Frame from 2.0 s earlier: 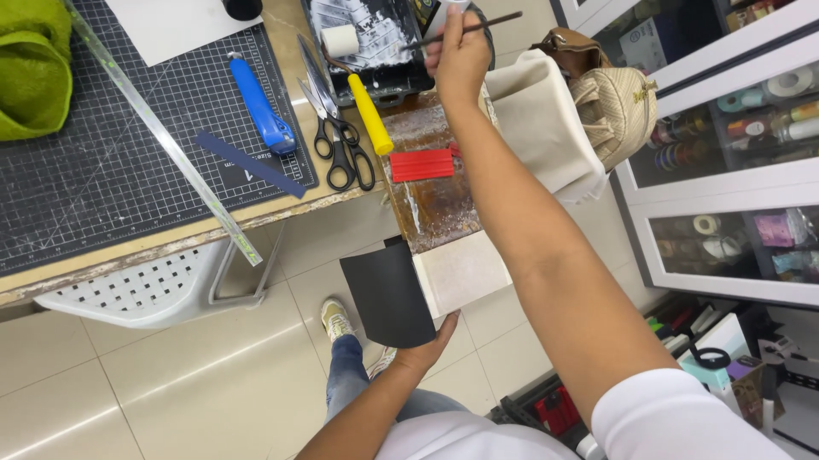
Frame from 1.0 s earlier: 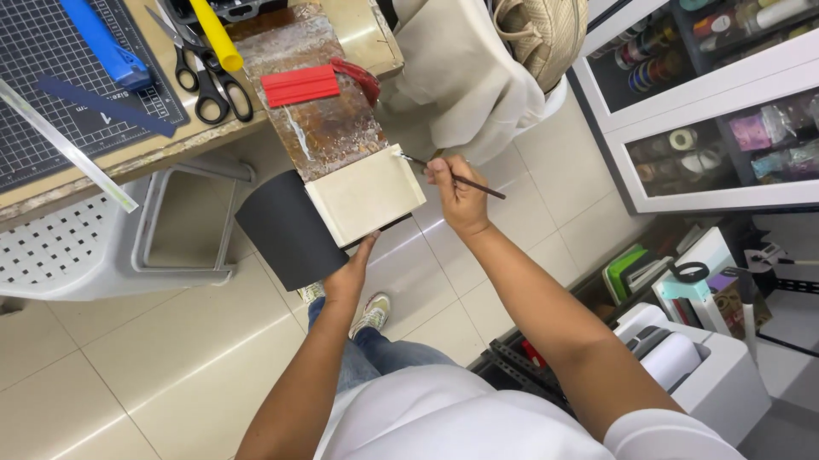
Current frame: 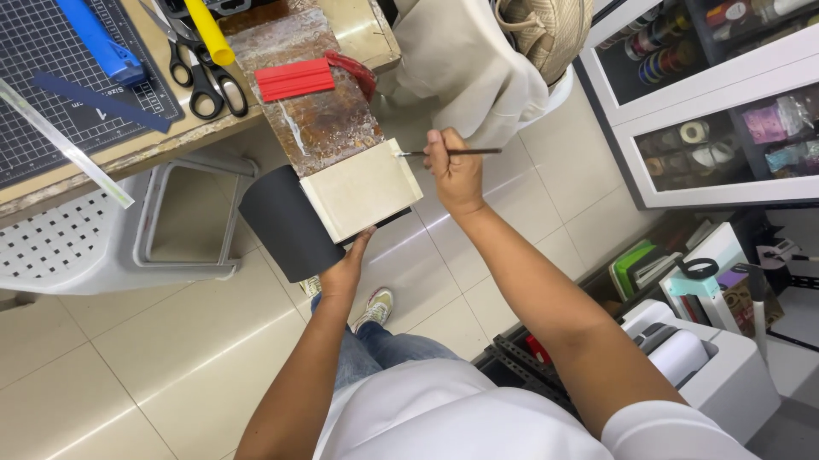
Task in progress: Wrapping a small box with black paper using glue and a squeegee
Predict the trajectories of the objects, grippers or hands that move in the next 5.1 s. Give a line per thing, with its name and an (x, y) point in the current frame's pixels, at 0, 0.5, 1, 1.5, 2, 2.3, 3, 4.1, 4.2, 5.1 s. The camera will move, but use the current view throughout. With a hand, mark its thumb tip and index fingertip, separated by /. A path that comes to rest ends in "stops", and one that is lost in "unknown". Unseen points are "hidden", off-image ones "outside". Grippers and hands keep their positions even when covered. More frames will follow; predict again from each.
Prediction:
thin brown glue brush: (448, 152) (448, 145) (450, 169) (455, 188) (473, 198) (481, 179) (489, 163) (452, 182) (474, 205) (451, 170)
right hand: (431, 133)/(425, 151) (431, 127)/(425, 147) (433, 157)/(431, 174) (438, 173)/(440, 190) (447, 183)/(451, 202) (461, 167)/(460, 190) (471, 143)/(466, 167) (437, 169)/(434, 185) (447, 185)/(445, 204) (432, 148)/(428, 165)

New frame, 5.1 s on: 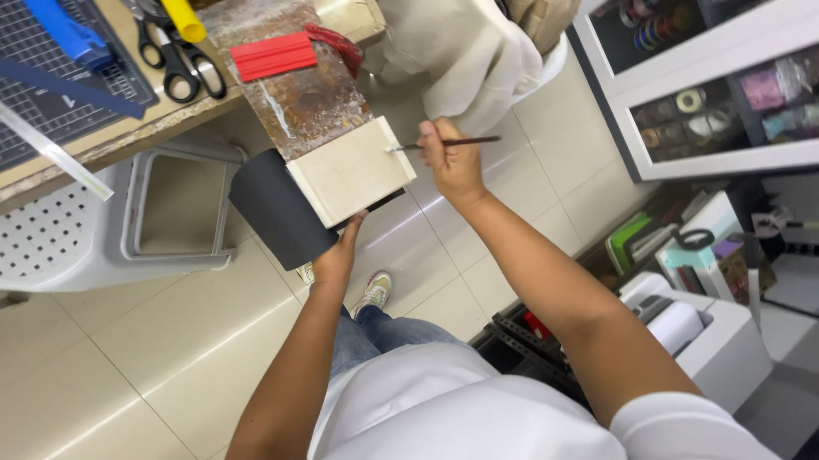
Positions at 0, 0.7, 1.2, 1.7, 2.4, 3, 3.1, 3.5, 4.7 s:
thin brown glue brush: (444, 143) (445, 136) (471, 179) (404, 25) hidden hidden hidden hidden hidden
black paper sheet: (280, 208) (279, 208) (280, 205) (273, 209) (255, 220) (353, 161) (358, 161) (360, 166) (362, 167)
left hand: (363, 219)/(319, 199) (363, 219)/(322, 201) (362, 221)/(323, 203) (360, 219)/(311, 213) (294, 244)/(285, 214) (408, 183)/(388, 127) (418, 189)/(395, 126) (307, 197)/(294, 186) (315, 199)/(300, 187)
right hand: (423, 120)/(420, 139) (424, 117)/(420, 136) (450, 162)/(447, 182) (391, 2)/(390, 18) outside/(299, 13) (399, 142)/(411, 143) (406, 146)/(415, 146) (413, 149)/(424, 147) (407, 148)/(416, 141)

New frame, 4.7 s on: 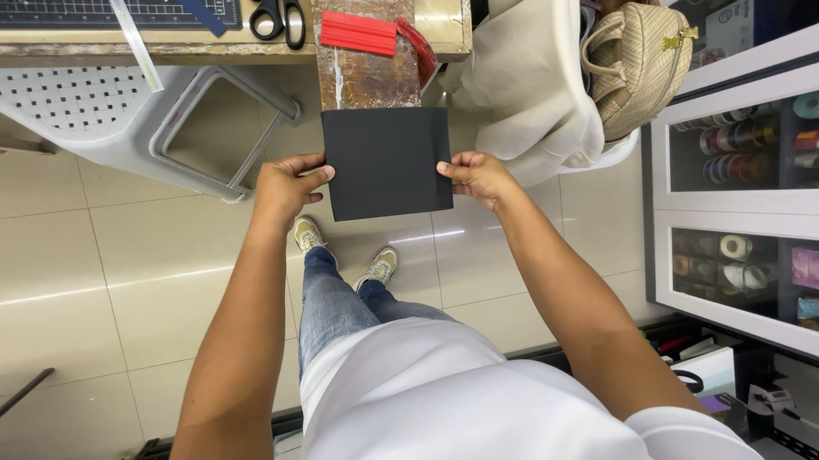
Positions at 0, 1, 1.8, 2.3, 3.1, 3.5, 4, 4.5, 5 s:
black paper sheet: (388, 164) (376, 160) (371, 159) (373, 157) (381, 160) (378, 159) (382, 153) (380, 160) (383, 162)
red squeegee: (358, 33) (342, 181) (335, 205) (346, 203) (335, 111) (386, 133) (328, 152) (394, 177) (414, 181)
left hand: (332, 172)/(323, 155) (336, 159)/(313, 146) (339, 137)/(308, 135) (341, 133)/(311, 127) (282, 147)/(314, 158) (309, 173)/(319, 157) (304, 171)/(319, 156) (307, 173)/(321, 159) (313, 176)/(322, 157)
right hand: (437, 166)/(448, 164) (338, 169)/(331, 156) (325, 197)/(324, 190) (337, 199)/(338, 192) (321, 118)/(326, 103) (373, 143)/(390, 122) (327, 165)/(340, 140) (374, 188)/(390, 174) (396, 191)/(413, 178)

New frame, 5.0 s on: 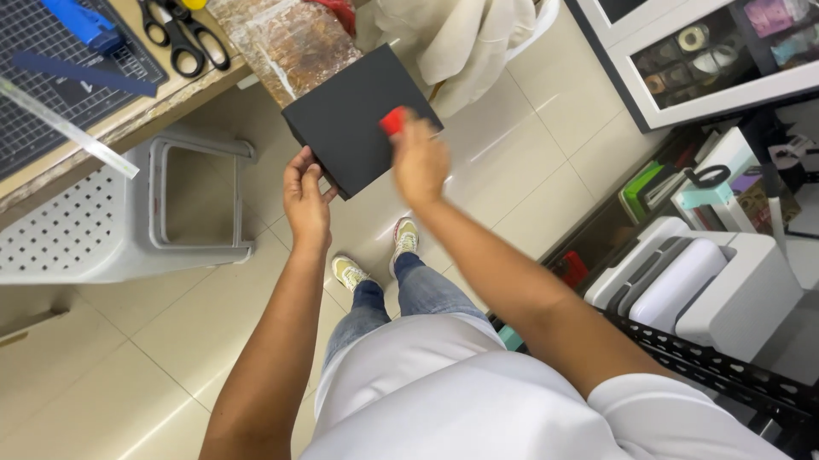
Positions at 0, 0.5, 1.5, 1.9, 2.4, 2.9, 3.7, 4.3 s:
red squeegee: (398, 124) (470, 101) (378, 83) (388, 110) (343, 108) (350, 153) (346, 172) (370, 178)
left hand: (314, 170)/(310, 150) (356, 155)/(369, 136) (382, 157)/(355, 118) (383, 176)/(353, 129) (386, 182)/(300, 155) (298, 177)/(299, 157) (286, 176)/(300, 157) (291, 173)/(303, 157)
right hand: (389, 140)/(396, 119) (460, 109)/(477, 90) (382, 91)/(371, 84) (395, 110)/(382, 107) (354, 117)/(338, 112) (349, 145)/(336, 136) (345, 170)/(334, 164) (374, 173)/(364, 168)

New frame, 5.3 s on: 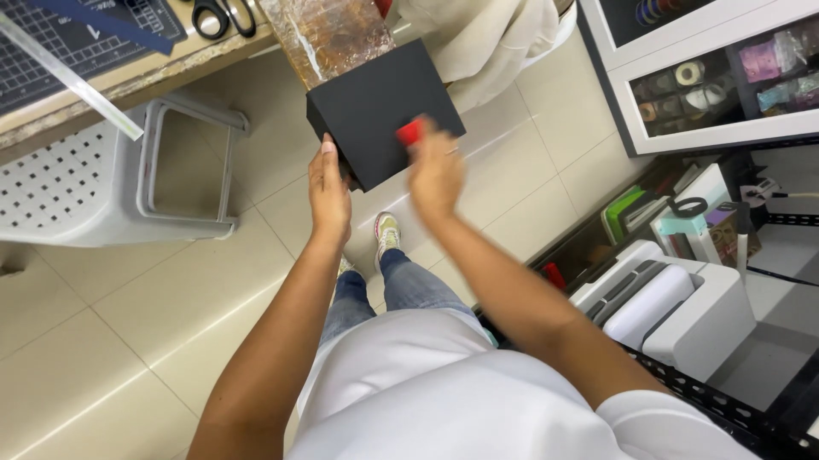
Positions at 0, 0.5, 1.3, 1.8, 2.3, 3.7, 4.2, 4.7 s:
red squeegee: (413, 134) (361, 161) (436, 124) (447, 113) (371, 155) (368, 97) (336, 99) (378, 156)
left hand: (328, 144)/(329, 132) (321, 140)/(328, 128) (399, 164)/(314, 119) (394, 168)/(309, 126) (384, 163)/(306, 128) (391, 167)/(322, 125) (389, 169)/(323, 129) (386, 168)/(326, 135)
right hand: (413, 145)/(420, 120) (370, 169)/(372, 142) (437, 134)/(447, 103) (439, 131)/(447, 102) (388, 158)/(388, 133) (377, 104)/(363, 96) (345, 106)/(329, 101) (381, 153)/(364, 151)

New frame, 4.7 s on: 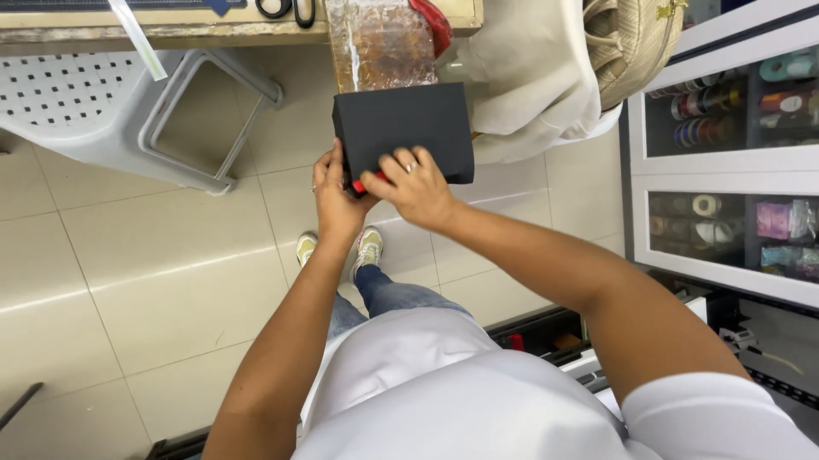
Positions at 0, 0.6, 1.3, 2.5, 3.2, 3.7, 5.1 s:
red squeegee: (372, 183) (394, 193) (437, 165) (363, 107) (367, 111) (351, 107) (369, 110)
left hand: (380, 195)/(333, 144) (382, 197)/(331, 139) (414, 191)/(422, 150) (393, 198)/(319, 136) (397, 197)/(322, 135) (397, 195)/(321, 134) (363, 209)/(330, 140)
right hand: (376, 181)/(361, 173) (400, 185)/(394, 177) (447, 161)/(437, 153) (369, 110)/(366, 95) (370, 111)/(368, 96) (354, 111)/(351, 97) (379, 123)/(397, 96)

